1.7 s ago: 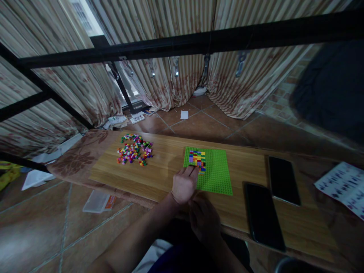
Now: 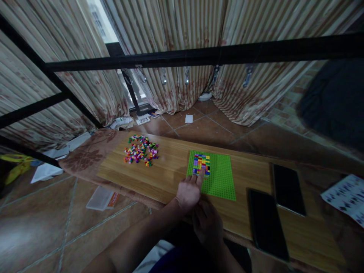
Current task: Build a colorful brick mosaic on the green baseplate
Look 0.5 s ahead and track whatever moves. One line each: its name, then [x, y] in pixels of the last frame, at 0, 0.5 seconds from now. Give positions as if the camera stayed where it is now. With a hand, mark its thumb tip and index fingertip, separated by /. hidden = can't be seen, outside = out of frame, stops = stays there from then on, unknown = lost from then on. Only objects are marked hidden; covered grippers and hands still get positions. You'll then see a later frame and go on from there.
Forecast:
left hand: [197, 185]/[203, 171] [189, 177]/[192, 165]

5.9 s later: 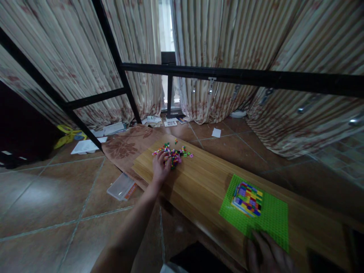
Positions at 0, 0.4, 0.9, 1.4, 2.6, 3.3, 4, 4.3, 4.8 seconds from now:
small pink brick: hidden hidden hidden [232, 188] [238, 194] [239, 197] [236, 195] [237, 195] [239, 197]
left hand: [170, 157]/[169, 152] [180, 162]/[180, 158] [191, 165]/[192, 165] [233, 191]/[236, 190] [238, 198]/[240, 188] [241, 199]/[241, 197] [237, 198]/[239, 194] stops

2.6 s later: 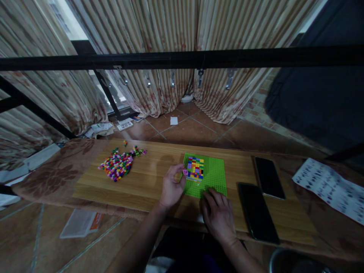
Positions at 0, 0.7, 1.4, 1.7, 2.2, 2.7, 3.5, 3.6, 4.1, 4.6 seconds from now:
left hand: [186, 175]/[185, 166] [187, 175]/[188, 173] [185, 176]/[187, 171] [186, 175]/[188, 170] [187, 177]/[189, 170] [189, 178]/[188, 169] [190, 175]/[188, 171] stops

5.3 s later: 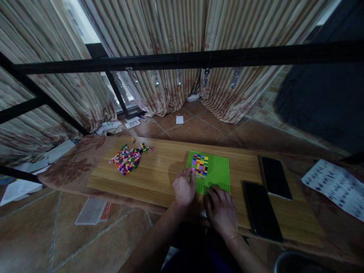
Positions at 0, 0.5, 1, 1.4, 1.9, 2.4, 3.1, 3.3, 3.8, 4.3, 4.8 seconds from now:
left hand: [194, 172]/[194, 170] [193, 176]/[190, 171] [192, 185]/[190, 170] [191, 186]/[192, 172] [191, 187]/[192, 175] [190, 191]/[192, 179] [192, 192]/[192, 169] [192, 192]/[192, 170] [192, 191]/[192, 170] [176, 180]/[173, 163] [148, 150]/[145, 149]
right hand: [208, 198]/[207, 191] [207, 198]/[207, 191] [207, 199]/[208, 192] [208, 200]/[209, 192] [208, 199]/[208, 191] [208, 200]/[208, 191] [207, 191]/[205, 180] [199, 181]/[195, 171] [196, 178]/[193, 170] [202, 189]/[200, 175] unknown

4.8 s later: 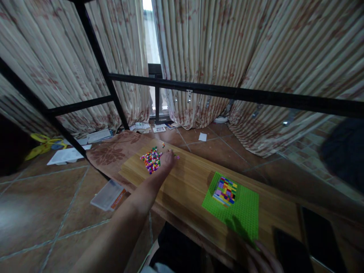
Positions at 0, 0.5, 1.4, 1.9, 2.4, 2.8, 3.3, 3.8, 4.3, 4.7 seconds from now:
small lime green brick: hidden hidden [229, 242] [226, 233] [220, 203] [214, 206] [219, 210] [220, 195] stops
left hand: [176, 157]/[173, 155] [176, 167]/[176, 162] [233, 251]/[232, 222] [225, 233]/[226, 215] [223, 210]/[221, 199] [219, 214]/[218, 199] [220, 225]/[222, 199] [212, 201]/[215, 189] [215, 204]/[222, 193] [215, 205]/[223, 193]

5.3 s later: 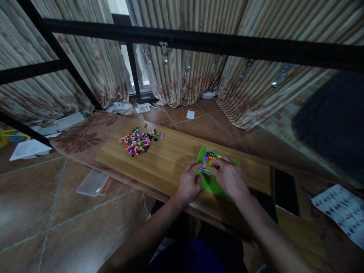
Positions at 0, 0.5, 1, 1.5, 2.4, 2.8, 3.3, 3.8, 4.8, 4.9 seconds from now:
small lime green brick: [208, 169] [209, 168] [208, 168] [207, 168] [207, 168] [208, 169] hidden hidden [218, 172] [211, 174]
left hand: [199, 177]/[205, 166] [202, 173]/[207, 163] [203, 168]/[204, 165] [202, 168]/[204, 165] [201, 168]/[203, 165] [205, 167]/[205, 165] [205, 168]/[204, 165] [204, 169]/[203, 166] [201, 174]/[203, 168] [206, 179]/[208, 172]
right hand: [212, 166]/[212, 166] [217, 172]/[209, 165] [214, 170]/[208, 166] [211, 169]/[208, 166] [209, 169]/[207, 166] [213, 169]/[211, 165] [216, 169]/[215, 166] [219, 169]/[215, 166] [220, 175]/[218, 172] [215, 177]/[213, 174]

